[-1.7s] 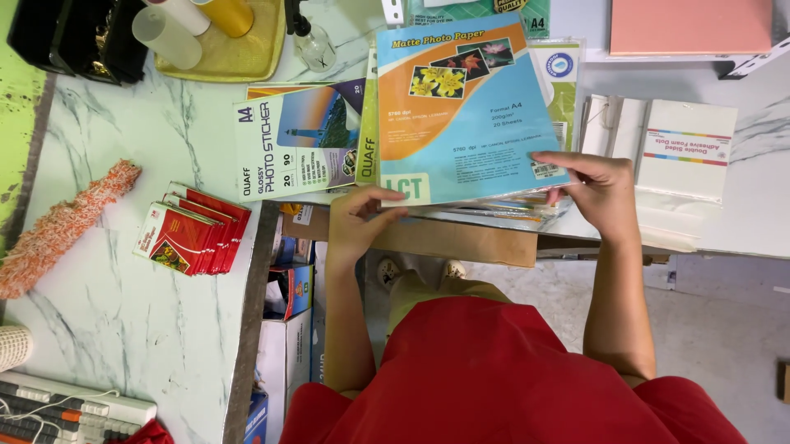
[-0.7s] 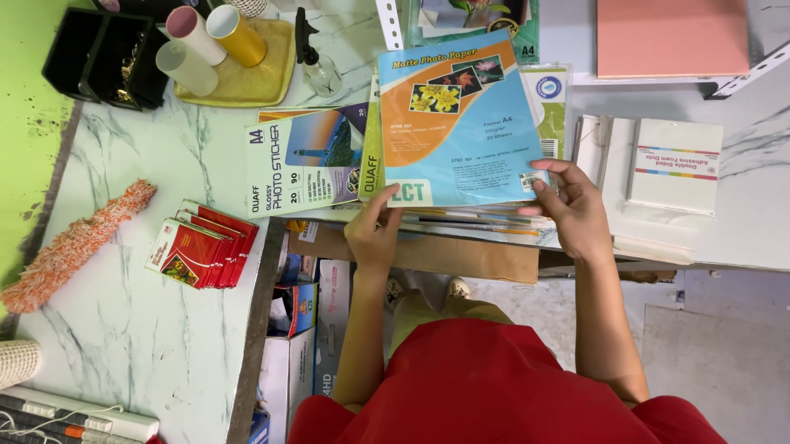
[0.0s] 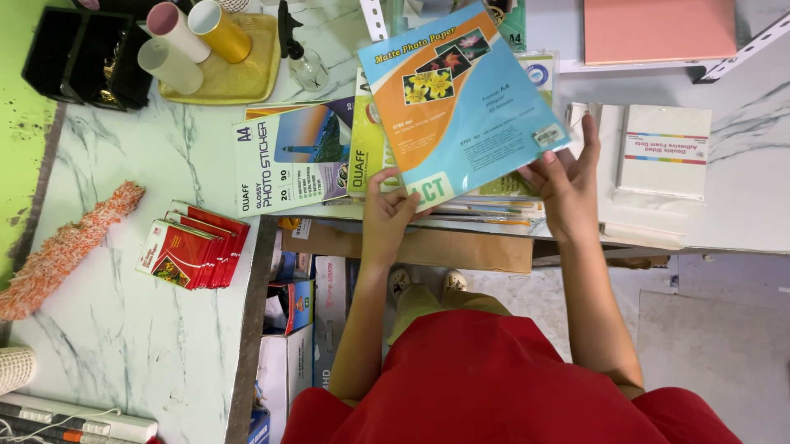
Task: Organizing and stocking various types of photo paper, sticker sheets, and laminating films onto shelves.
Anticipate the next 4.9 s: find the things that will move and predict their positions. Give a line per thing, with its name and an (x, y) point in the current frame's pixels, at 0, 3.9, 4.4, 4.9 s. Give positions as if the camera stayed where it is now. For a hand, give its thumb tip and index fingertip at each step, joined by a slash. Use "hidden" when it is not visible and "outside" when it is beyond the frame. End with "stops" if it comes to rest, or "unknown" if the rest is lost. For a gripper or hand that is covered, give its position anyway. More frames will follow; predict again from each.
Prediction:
green Quaff vinyl inkjet sticker pack: (454, 128) (454, 128) (442, 115) (441, 115)
left hand: (417, 196)/(400, 172) outside (362, 128)/(345, 97) (337, 144)/(337, 137)
right hand: (548, 154)/(582, 122) outside (424, 187)/(406, 130) (407, 184)/(398, 134)

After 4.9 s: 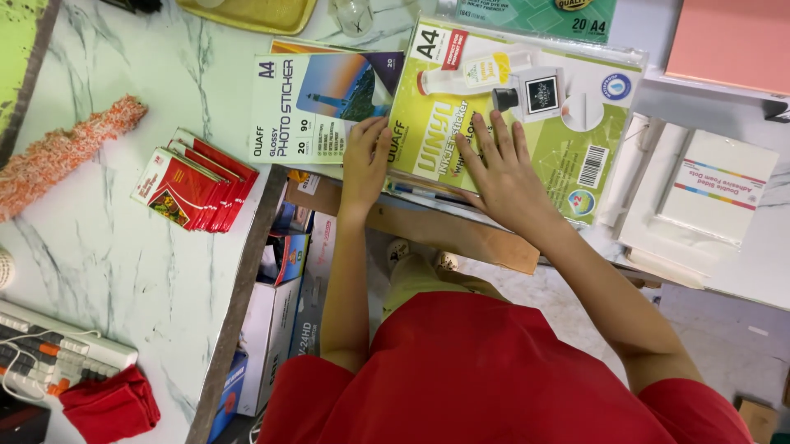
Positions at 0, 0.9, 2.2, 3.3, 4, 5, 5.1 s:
green Quaff vinyl inkjet sticker pack: (509, 121) (466, 132) (574, 82) outside outside (541, 15) (541, 15)
Quaff matte inkjet paper pack: hidden (542, 119) (542, 119) (542, 119) (542, 119) (529, 113) (526, 116)
left hand: (387, 131)/(386, 120) (385, 152)/(381, 131) (492, 143)/(490, 81) outside outside (457, 174)/(448, 133) (475, 205)/(479, 154)
right hand: (456, 191)/(460, 136) (519, 152)/(544, 112) (656, 131)/(657, 121) outside outside (579, 90)/(615, 47) (587, 94)/(621, 55)

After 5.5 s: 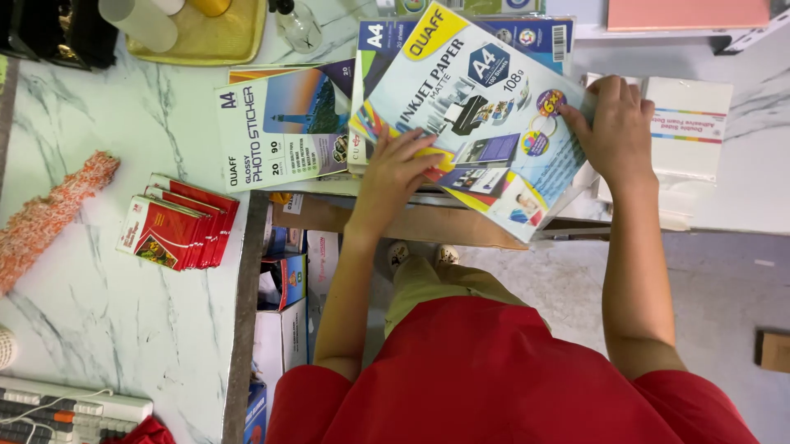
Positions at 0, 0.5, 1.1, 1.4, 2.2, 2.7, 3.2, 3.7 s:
Quaff matte inkjet paper pack: (475, 121) (460, 101) (475, 82) (476, 82) (461, 91) (446, 138) stops
left hand: (424, 175)/(440, 155) (377, 114)/(383, 86) (412, 199)/(417, 189) (407, 188)/(405, 182) (395, 172)/(391, 166) (422, 154)/(430, 112) (445, 177)/(401, 119) (433, 182)/(392, 115)
right hand: (562, 108)/(597, 93) (535, 164)/(559, 136) (563, 179)/(554, 162) (569, 190)/(556, 169) (534, 170)/(540, 166) (500, 170)/(512, 95) (504, 165)/(565, 108) (509, 175)/(575, 121)

